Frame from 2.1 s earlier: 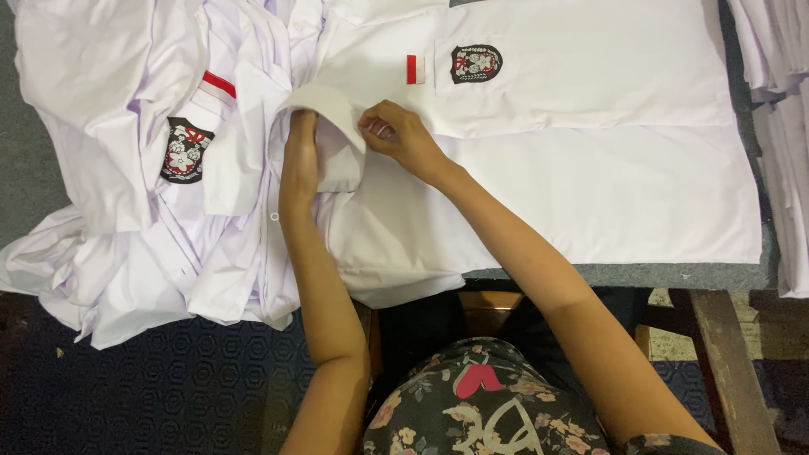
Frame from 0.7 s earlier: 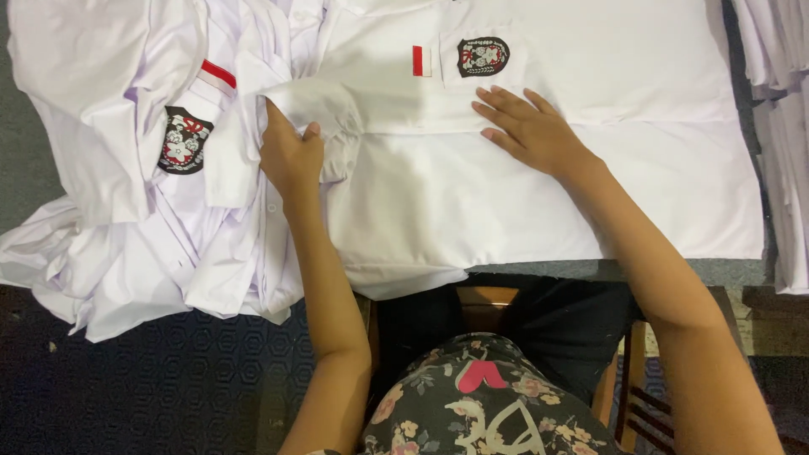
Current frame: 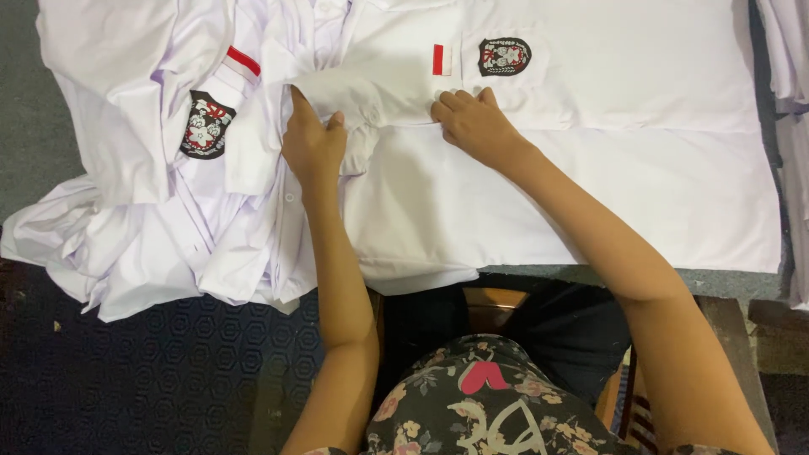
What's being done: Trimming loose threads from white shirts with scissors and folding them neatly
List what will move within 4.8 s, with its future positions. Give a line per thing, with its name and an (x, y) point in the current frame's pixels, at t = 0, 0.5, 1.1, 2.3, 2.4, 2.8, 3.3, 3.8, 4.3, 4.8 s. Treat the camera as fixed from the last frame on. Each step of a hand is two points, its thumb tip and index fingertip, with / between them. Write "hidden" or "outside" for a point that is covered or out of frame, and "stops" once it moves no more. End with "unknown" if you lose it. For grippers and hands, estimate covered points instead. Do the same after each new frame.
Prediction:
left hand: (338, 116)/(293, 85) (335, 120)/(306, 88) (334, 121)/(304, 86) (335, 119)/(309, 89) (336, 119)/(310, 90) (327, 103)/(296, 89) (434, 145)/(429, 130) (428, 145)/(432, 121) (426, 139)/(436, 107) (431, 130)/(434, 126)
right hand: (446, 126)/(446, 122) (456, 122)/(444, 125) (450, 110)/(445, 113) (436, 125)/(436, 121) (436, 125)/(437, 122) (438, 123)/(439, 114) (434, 123)/(440, 111) (448, 119)/(448, 120) stops

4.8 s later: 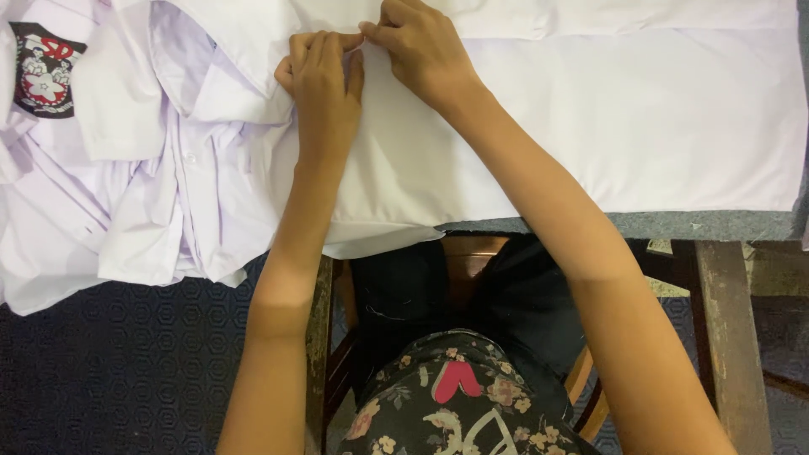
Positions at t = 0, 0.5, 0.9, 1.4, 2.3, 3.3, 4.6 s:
white short-sleeved shirt with badge: (508, 57) (502, 44) (501, 41) (503, 46) (510, 27) stops
left hand: (355, 54)/(358, 48) (355, 55)/(358, 32) (354, 64)/(363, 32) (351, 72)/(364, 37) (455, 9)/(449, 9) outside/(436, 14) (453, 1)/(440, 14)
right hand: (388, 29)/(362, 26) (398, 39)/(374, 39) (386, 17)/(370, 28) (376, 40)/(371, 32) outside (446, 29)/(456, 10) (452, 34)/(462, 23)

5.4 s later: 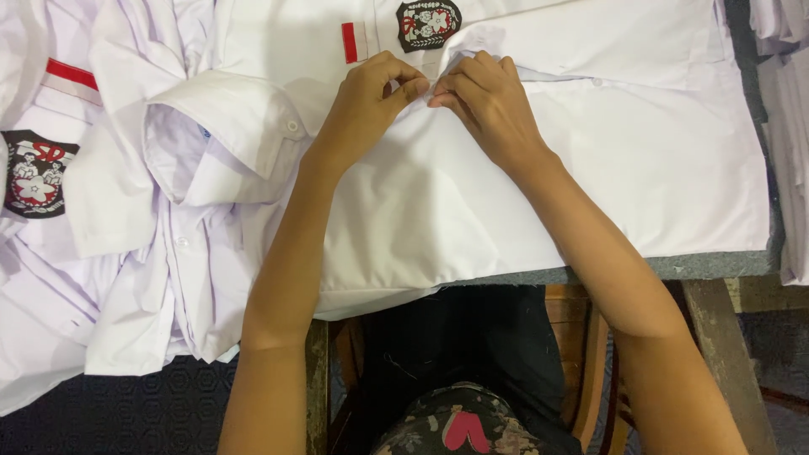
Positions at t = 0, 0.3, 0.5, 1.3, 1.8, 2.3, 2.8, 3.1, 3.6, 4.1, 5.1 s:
white short-sleeved shirt with badge: (480, 101) (479, 101) (483, 100) (480, 101) (479, 102) (479, 102) (482, 102) (482, 97) (481, 91) (485, 88) (482, 83)
left hand: (425, 83)/(425, 93) (429, 89)/(426, 91) (429, 99)/(428, 85) (426, 103)/(427, 86) (424, 109)/(412, 113) (423, 117)/(410, 121) (430, 103)/(433, 104) (425, 95)/(433, 79) (508, 92)/(501, 63) (517, 88)/(510, 76) (503, 72)/(512, 70)
right hand: (429, 94)/(437, 94) (431, 89)/(438, 91) (431, 88)/(445, 84) (427, 88)/(444, 82) (435, 81)/(460, 99) (444, 88)/(439, 93) (453, 77)/(441, 82) (471, 83)/(480, 52) (574, 57)/(574, 46) (642, 13)/(623, 8) (516, 96)/(521, 82)

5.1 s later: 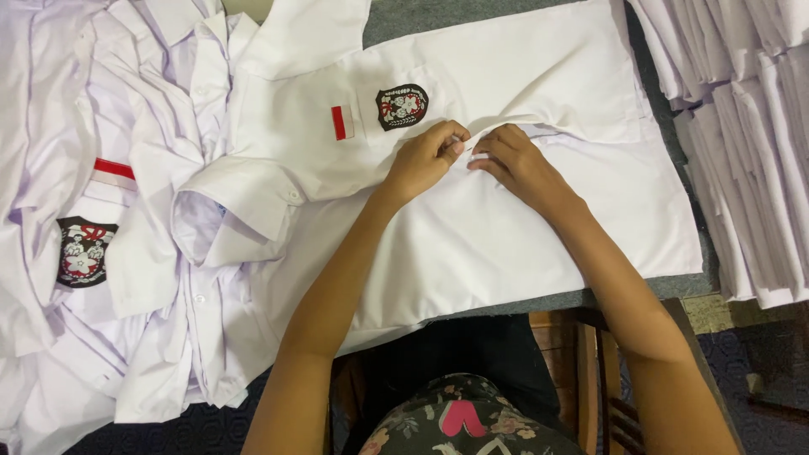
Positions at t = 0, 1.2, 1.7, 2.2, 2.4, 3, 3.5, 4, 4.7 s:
left hand: (460, 145)/(467, 143) (474, 147)/(473, 142) (472, 154)/(476, 143) (471, 156)/(464, 150) (469, 163)/(463, 163) (472, 159)/(471, 145) (472, 159)/(473, 150) (488, 166)/(493, 146) (544, 132)/(539, 125)
right hand: (471, 163)/(475, 152) (479, 154)/(484, 151) (477, 148)/(487, 130) (483, 145)/(491, 148) (479, 147)/(488, 149) (485, 145)/(487, 150) (490, 147)/(487, 151) (565, 138)/(579, 104) (553, 161)/(556, 140)

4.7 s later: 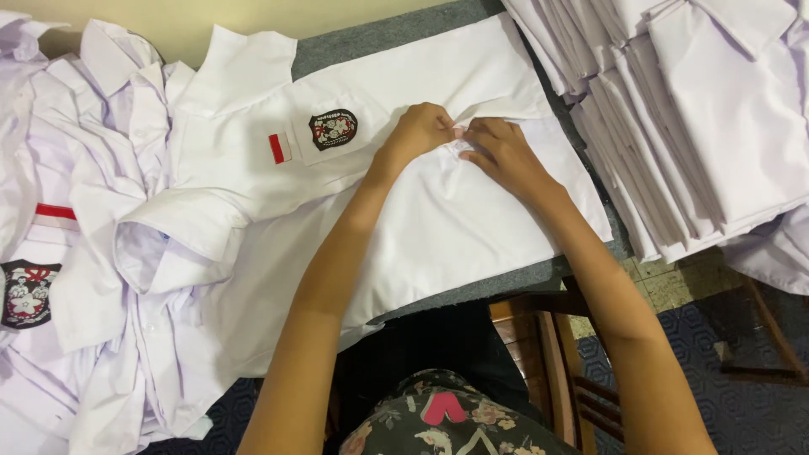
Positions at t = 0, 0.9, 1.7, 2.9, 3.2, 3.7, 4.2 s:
left hand: (458, 134)/(454, 129) (463, 125)/(465, 129) (464, 129)/(467, 132) (465, 143)/(469, 141) stops
right hand: (464, 156)/(463, 138) (468, 149)/(471, 141) (468, 143)/(473, 137) (469, 138)/(472, 135) (468, 135)/(473, 135) (483, 131)/(474, 134) (475, 136)/(474, 139)

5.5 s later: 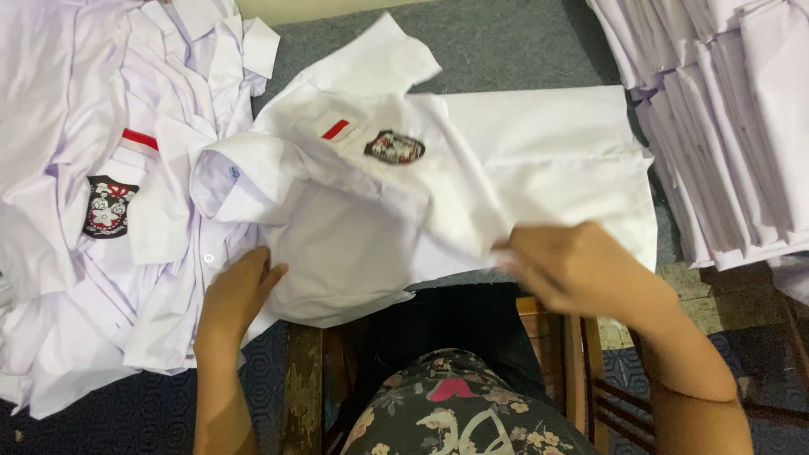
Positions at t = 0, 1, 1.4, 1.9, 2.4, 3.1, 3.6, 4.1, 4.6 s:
white short-sleeved shirt with badge: (423, 190) (386, 216) (367, 245) (425, 181) (429, 197) (434, 246) (437, 246) (438, 240) (434, 238)
left hand: (285, 269)/(266, 279) (133, 123)/(119, 121) (228, 138)/(202, 175) (273, 69)/(252, 44) (347, 261)/(339, 277) (318, 326)/(313, 311) (387, 106)/(398, 108) (411, 110)/(442, 90) (421, 114)/(432, 91)
right hand: (502, 263)/(518, 264) (581, 166)/(572, 176) (512, 156)/(525, 155) (641, 67)/(670, 37) (555, 236)/(574, 248) (582, 321)/(577, 320) (469, 91)/(465, 113) (454, 100)/(455, 109) (456, 111)/(446, 111)

